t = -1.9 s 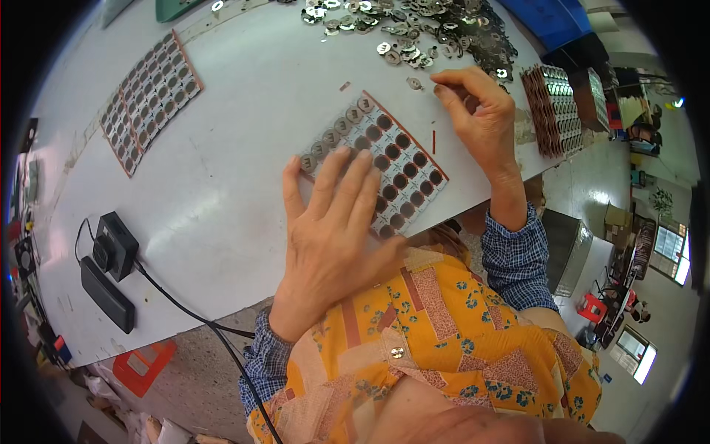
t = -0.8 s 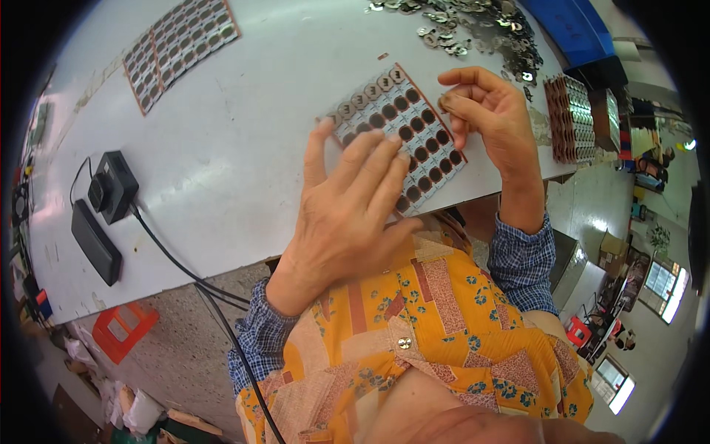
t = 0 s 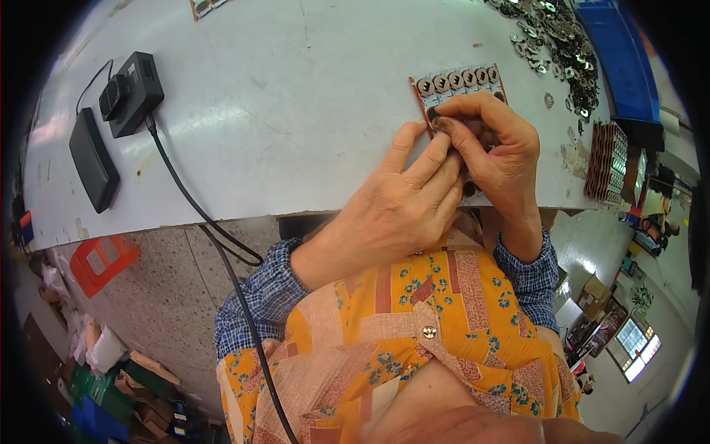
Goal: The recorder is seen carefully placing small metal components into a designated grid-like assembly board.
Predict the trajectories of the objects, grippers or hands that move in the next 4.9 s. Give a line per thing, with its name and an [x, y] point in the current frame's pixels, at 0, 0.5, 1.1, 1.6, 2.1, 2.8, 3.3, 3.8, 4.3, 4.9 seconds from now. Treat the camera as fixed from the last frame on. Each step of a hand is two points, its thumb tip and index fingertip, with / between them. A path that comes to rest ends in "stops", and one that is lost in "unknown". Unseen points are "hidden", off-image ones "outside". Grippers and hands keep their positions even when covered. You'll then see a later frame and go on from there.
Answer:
small round metal disc: [549, 101] [549, 101] [549, 101] [512, 104] [484, 110] [471, 111] [449, 111] [449, 111] stops
right hand: [443, 119]/[439, 108] [448, 120]/[442, 110] [551, 109]/[553, 94] [507, 111]/[505, 96] [486, 112]/[477, 88] [478, 114]/[466, 99] [460, 111]/[455, 103] [456, 117]/[452, 106] [513, 85]/[513, 62] [520, 82]/[522, 67]

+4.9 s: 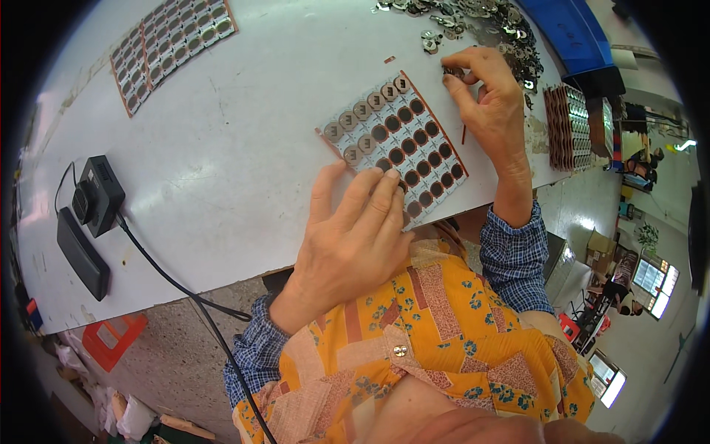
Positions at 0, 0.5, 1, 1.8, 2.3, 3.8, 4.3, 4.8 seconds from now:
small round metal disc: [453, 72] [454, 112] [455, 110] [378, 132] stops
small round metal disc: hidden hidden hidden hidden hidden [433, 119] [430, 121] [411, 119]
right hand: [452, 78]/[448, 62] [461, 104]/[461, 96] [462, 115]/[453, 96] [395, 131]/[389, 119] [394, 135]/[384, 127] [444, 120]/[434, 111] [441, 116]/[425, 111] [412, 126]/[420, 99]

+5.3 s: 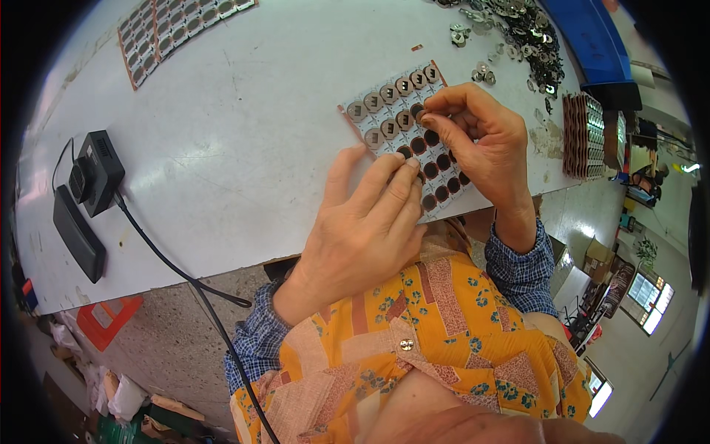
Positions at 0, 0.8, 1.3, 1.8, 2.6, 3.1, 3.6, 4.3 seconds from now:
small round metal disc: hidden hidden [455, 38] [474, 79] [426, 165] [425, 172] [431, 134] [425, 170]
small round metal disc: hidden hidden hidden hidden [424, 163] [417, 170] [398, 151] [406, 175]
shiny round metal disc: hidden [458, 38] [442, 24] stops
left hand: [409, 229]/[417, 184] [409, 224]/[413, 183] [409, 223]/[413, 182] [409, 225]/[411, 181] [411, 175]/[416, 149] [400, 176]/[404, 174] [389, 154]/[385, 147] [395, 174]/[405, 158]
right hand: [429, 122]/[427, 105] [468, 47]/[464, 32] [458, 48]/[458, 32] [481, 101]/[485, 68] [430, 178]/[436, 124] [433, 172]/[420, 157] [444, 136]/[439, 123] [430, 175]/[434, 141]

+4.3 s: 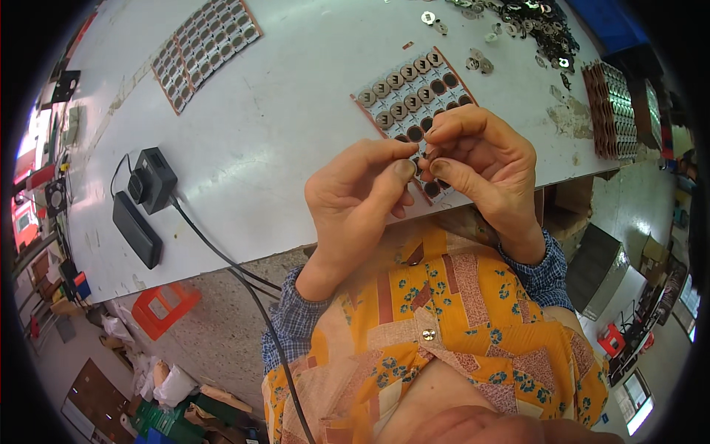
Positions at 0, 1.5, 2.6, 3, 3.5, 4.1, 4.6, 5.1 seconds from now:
grid assembly board with copper edges: [426, 120] [424, 121] [411, 124] stops
small round metal disc: [429, 159] [454, 109] [424, 91] [425, 94] [405, 94] stops
small round metal disc: [413, 165] hidden hidden hidden [421, 160] [431, 159] [439, 89] [437, 89]
left hand: [402, 165]/[409, 149] [440, 198]/[445, 181] [428, 192]/[428, 177] [434, 184]/[429, 178] [405, 170]/[415, 147] [420, 165]/[405, 120] [443, 198]/[437, 148] [443, 208]/[437, 151]
right hand: [435, 163]/[433, 130] [460, 111]/[455, 93] [440, 96]/[432, 86] [441, 100]/[429, 90] [446, 129]/[436, 109] [442, 167]/[433, 157] [448, 87]/[436, 75] [445, 92]/[437, 84]

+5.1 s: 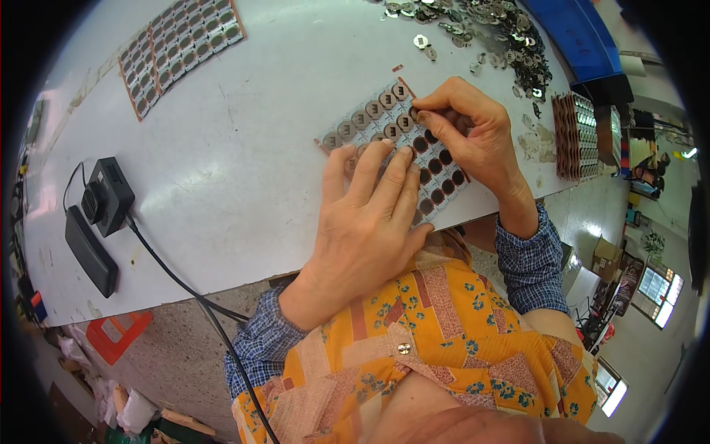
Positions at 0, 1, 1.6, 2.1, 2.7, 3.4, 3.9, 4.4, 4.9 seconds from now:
small round metal disc: hidden [424, 161] [411, 172] [362, 177] stops
shiny round metal disc: [420, 41] [420, 41] [420, 41] [420, 41] [420, 41] [426, 41] [381, 169] [374, 167] [372, 168]
left hand: [415, 232]/[413, 176] [415, 220]/[412, 155] [389, 217]/[374, 145] [368, 201]/[349, 141] [368, 200]/[350, 142] [365, 203]/[345, 140] [369, 200]/[347, 135] [375, 206]/[347, 144] [374, 205]/[345, 141]
right hand: [422, 117]/[416, 108] [436, 149]/[420, 142] [419, 162]/[410, 141] [382, 172]/[369, 164] [380, 174]/[365, 168] [427, 41]/[420, 23] [385, 164]/[375, 148] [390, 159]/[380, 154] [453, 106]/[455, 89]

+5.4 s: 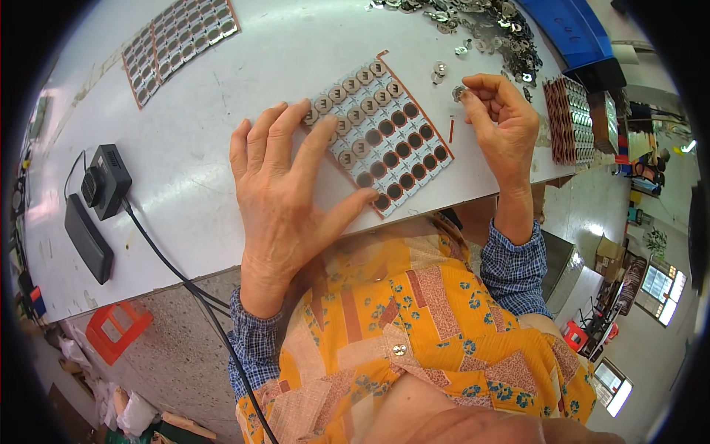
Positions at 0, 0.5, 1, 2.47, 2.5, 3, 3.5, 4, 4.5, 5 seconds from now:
small round metal disc: [459, 93] [394, 143] [393, 148] [404, 129] [404, 129] [376, 133] [380, 134] [377, 132] stops
small round metal disc: hidden [391, 145] [362, 145] hidden hidden [391, 186] [390, 185] [388, 183] [393, 178] [408, 134]
left hand: [363, 189]/[329, 122] [387, 165]/[385, 154] [354, 159]/[349, 152] [381, 215]/[377, 203] [380, 215]/[377, 203] [381, 214]/[379, 203] [382, 215]/[380, 202] [378, 204]/[376, 197] [377, 193]/[380, 187] [385, 213]/[382, 181]
right hand: [460, 94]/[462, 80] [402, 153]/[394, 125] [398, 155]/[399, 125] [413, 117]/[392, 116] [412, 118]/[391, 117] [392, 132]/[386, 125] [392, 134]/[383, 127] [391, 132]/[381, 122] [403, 177]/[390, 159] [414, 131]/[407, 119]

